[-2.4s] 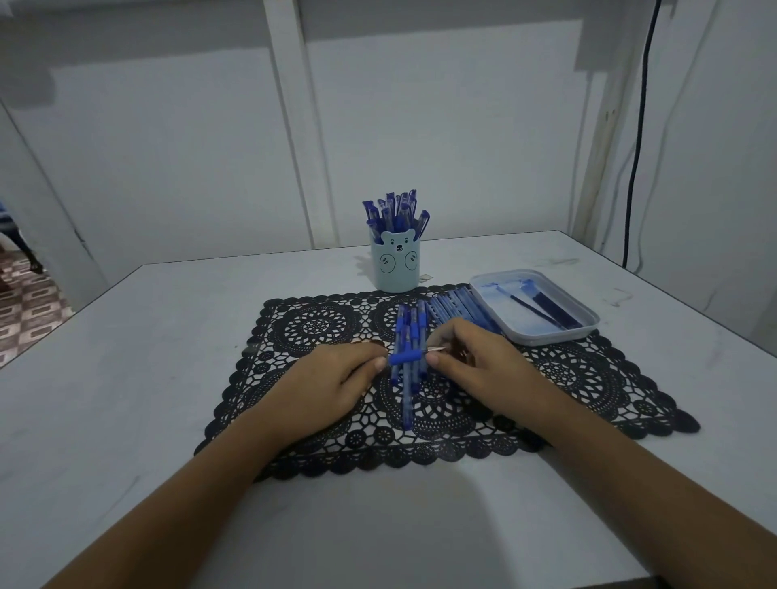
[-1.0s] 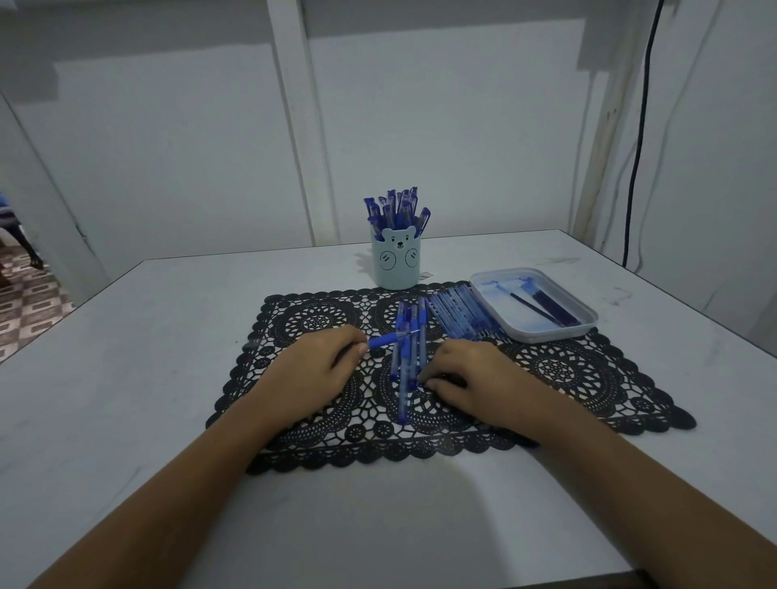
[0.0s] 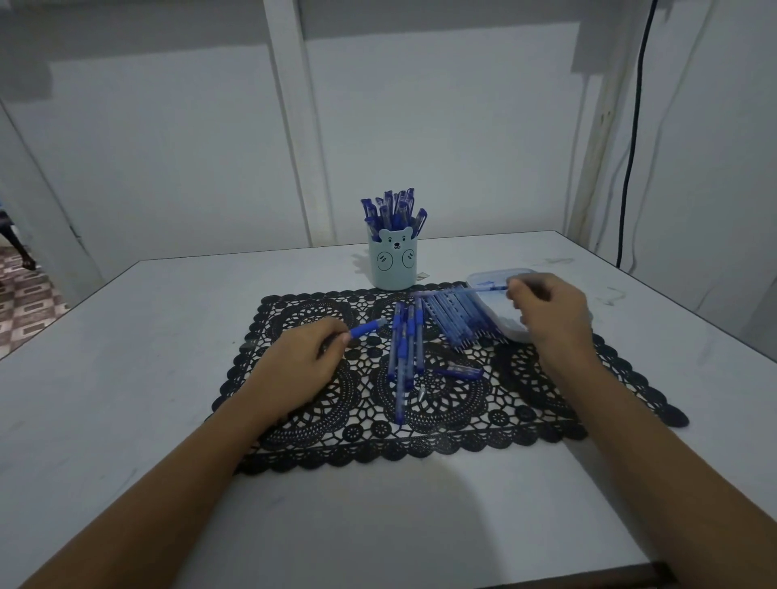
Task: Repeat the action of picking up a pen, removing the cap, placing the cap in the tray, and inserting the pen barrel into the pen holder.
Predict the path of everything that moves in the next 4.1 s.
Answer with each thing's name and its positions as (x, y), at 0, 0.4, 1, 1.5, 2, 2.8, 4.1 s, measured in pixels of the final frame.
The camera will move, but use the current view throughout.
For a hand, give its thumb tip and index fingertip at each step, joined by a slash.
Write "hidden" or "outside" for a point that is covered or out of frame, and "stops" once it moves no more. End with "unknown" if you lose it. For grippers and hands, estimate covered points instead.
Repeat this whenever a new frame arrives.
blue pen with rubber grip: (353, 333) (359, 340) (362, 342) (360, 343) (364, 341) (367, 353) (376, 350)
thin used pen refill: (467, 289) (451, 322) hidden hidden hidden hidden hidden
dark blue ink refill: (527, 306) (527, 306) (520, 301) (470, 280) (441, 328) (427, 348) hidden
left hand: (347, 334)/(354, 336) (352, 339)/(357, 341) (357, 342)/(362, 346) (355, 341)/(363, 344) (358, 341)/(364, 342) (362, 353)/(367, 355) (371, 350)/(377, 351)
right hand: (515, 277)/(507, 275) (467, 323)/(473, 321) (531, 290)/(534, 298) (488, 282)/(482, 280) (462, 331)/(451, 326) (459, 350)/(446, 345) (419, 399)/(415, 393)

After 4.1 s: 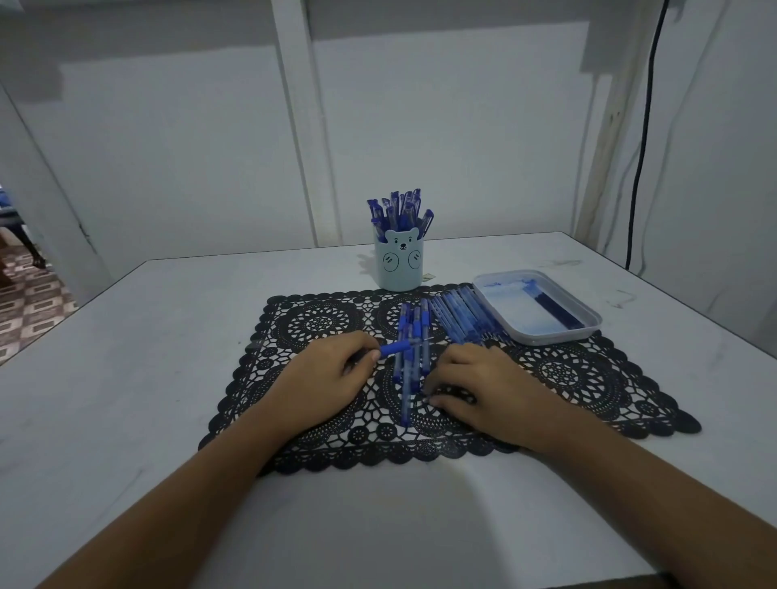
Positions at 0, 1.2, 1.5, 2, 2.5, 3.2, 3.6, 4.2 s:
blue pen with rubber grip: (382, 351) (403, 358) (406, 362) (405, 365) (405, 359) (392, 354) (406, 360) (409, 351)
translucent blue pen cap: (466, 374) (466, 374) (466, 374) (466, 374) (466, 374) (461, 342) (450, 353) (443, 347)
left hand: (377, 351)/(383, 353) (398, 360)/(407, 365) (401, 363)/(412, 366) (401, 366)/(410, 366) (399, 363)/(405, 360) (392, 353)/(404, 342) (404, 356)/(411, 360) (412, 356)/(412, 347)
right hand: (425, 401)/(421, 395) (440, 332)/(441, 358) (437, 345)/(443, 366) (437, 351)/(444, 374) (456, 329)/(457, 362) (452, 344)/(439, 336) (432, 361)/(426, 354) (424, 351)/(433, 338)

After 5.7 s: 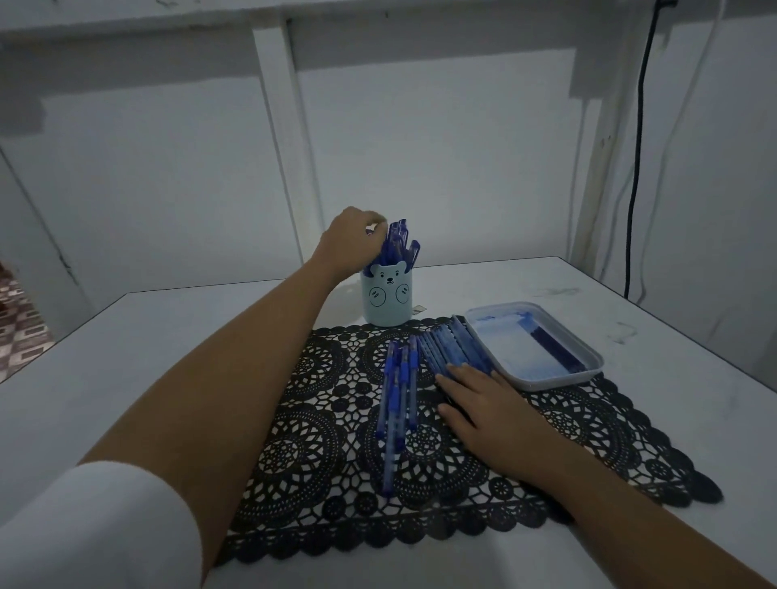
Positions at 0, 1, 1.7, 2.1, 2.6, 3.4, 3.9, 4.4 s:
blue pen with rubber grip: (386, 389) (381, 400) (352, 399) (377, 434) (369, 428) (376, 436) (377, 440) (345, 421)
translucent blue pen cap: (392, 353) (391, 361) (399, 369) (423, 413) (449, 394) hidden hidden (457, 425)
small silver pen tip: hidden hidden hidden hidden (427, 400) (438, 404) (433, 409) (449, 393)
left hand: (381, 221)/(382, 236) (397, 389)/(373, 391) (346, 385)/(343, 390) (379, 410)/(381, 412) (373, 409)/(374, 411) (376, 410)/(382, 416) (377, 413)/(387, 415) (349, 395)/(359, 411)
right hand: (438, 399)/(429, 363) (439, 400)/(433, 370) (440, 395)/(429, 362) (424, 423)/(417, 405) (431, 391)/(424, 378) (428, 407)/(429, 412) (428, 399)/(429, 419) (443, 396)/(432, 387)

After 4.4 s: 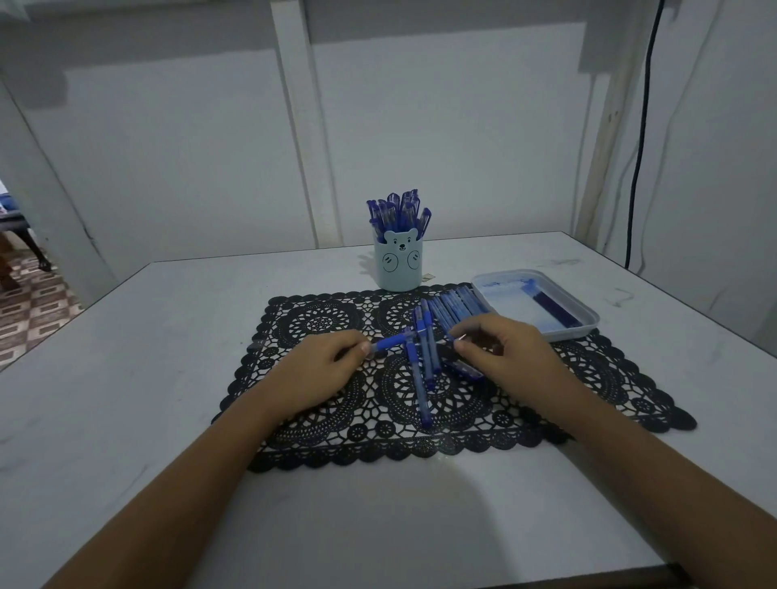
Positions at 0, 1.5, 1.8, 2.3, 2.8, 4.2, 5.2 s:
blue pen with rubber grip: (373, 349) (362, 333) (372, 341) (371, 341) (373, 341) (373, 333) (382, 343)
thin used pen refill: (413, 332) (480, 305) hidden hidden hidden hidden hidden
dark blue ink refill: hidden hidden hidden hidden (530, 292) (450, 319) hidden
left hand: (369, 341)/(377, 356) (357, 332)/(363, 336) (367, 340)/(372, 340) (367, 341)/(372, 339) (367, 338)/(373, 338) (367, 335)/(376, 334) (377, 344)/(384, 342)
right hand: (454, 341)/(444, 333) (499, 307)/(499, 306) (480, 346)/(495, 331) (546, 292)/(556, 296) (544, 300)/(543, 306) (476, 323)/(459, 314) (453, 302)/(454, 301)

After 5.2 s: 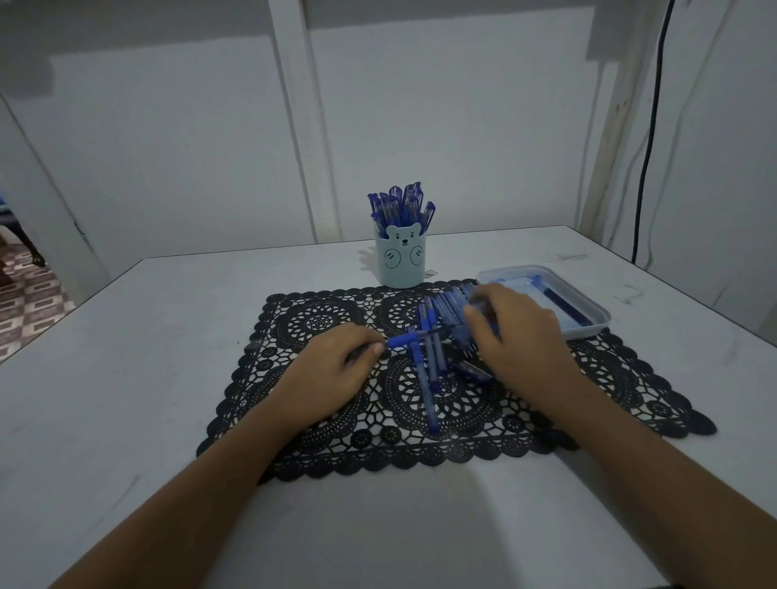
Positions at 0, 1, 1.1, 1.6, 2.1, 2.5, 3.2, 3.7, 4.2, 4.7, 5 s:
blue pen with rubber grip: (386, 344) (388, 344) (390, 344) (391, 344) (398, 347) (403, 357) (403, 351) (385, 334) (385, 334) (398, 345) (400, 350)
translucent blue pen cap: (472, 372) (472, 372) (472, 372) (472, 372) (472, 372) (472, 372) (472, 372) (472, 372) (469, 329) (453, 332) (450, 334)
small silver pen tip: hidden (449, 329) (452, 322) (449, 327) (447, 335) (446, 339) (444, 345) (430, 317) (428, 320) (437, 335) hidden
left hand: (381, 345)/(388, 342) (381, 344)/(389, 342) (382, 344)/(391, 344) (385, 346)/(393, 345) (392, 348)/(399, 347) (400, 355)/(405, 355) (400, 350)/(403, 348) (381, 337)/(387, 334) (383, 337)/(393, 325) (397, 347)/(405, 336) (397, 345)/(404, 357)
right hand: (461, 300)/(461, 300) (450, 329)/(444, 325) (454, 322)/(449, 319) (451, 323)/(445, 323) (434, 326)/(437, 341) (434, 333)/(447, 357) (437, 331)/(450, 353) (463, 321)/(483, 339) (451, 332)/(451, 327) (440, 331)/(434, 327) (435, 339)/(426, 333)

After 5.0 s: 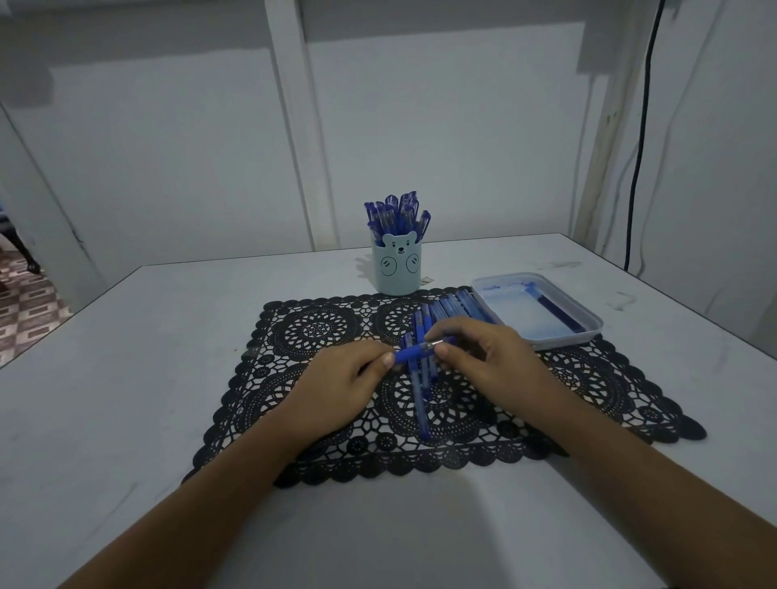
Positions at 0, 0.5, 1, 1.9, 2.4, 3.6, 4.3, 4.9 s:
blue pen with rubber grip: (396, 357) (395, 339) (341, 168) hidden hidden hidden hidden hidden
blue pen with rubber grip: (416, 389) (416, 389) (416, 389) (416, 389) (419, 388) (397, 360) (385, 351) (404, 359)
translucent blue pen cap: (444, 341) (420, 330) (330, 127) hidden hidden hidden hidden hidden
translucent blue pen cap: hidden hidden (409, 344) (409, 344) hidden (427, 353) (454, 341) hidden
left hand: (393, 352)/(400, 364) (396, 345)/(394, 334) (341, 144)/(332, 129) (390, 186)/(387, 168) (432, 361)/(415, 355) (395, 360)/(395, 361) (389, 349)/(388, 349) (402, 360)/(405, 360)
right hand: (431, 346)/(422, 340) (432, 327)/(426, 314) (439, 352)/(435, 325) (439, 351)/(433, 324) (439, 353)/(435, 322) (423, 363)/(422, 348) (451, 335)/(441, 334) (443, 318)/(461, 371)

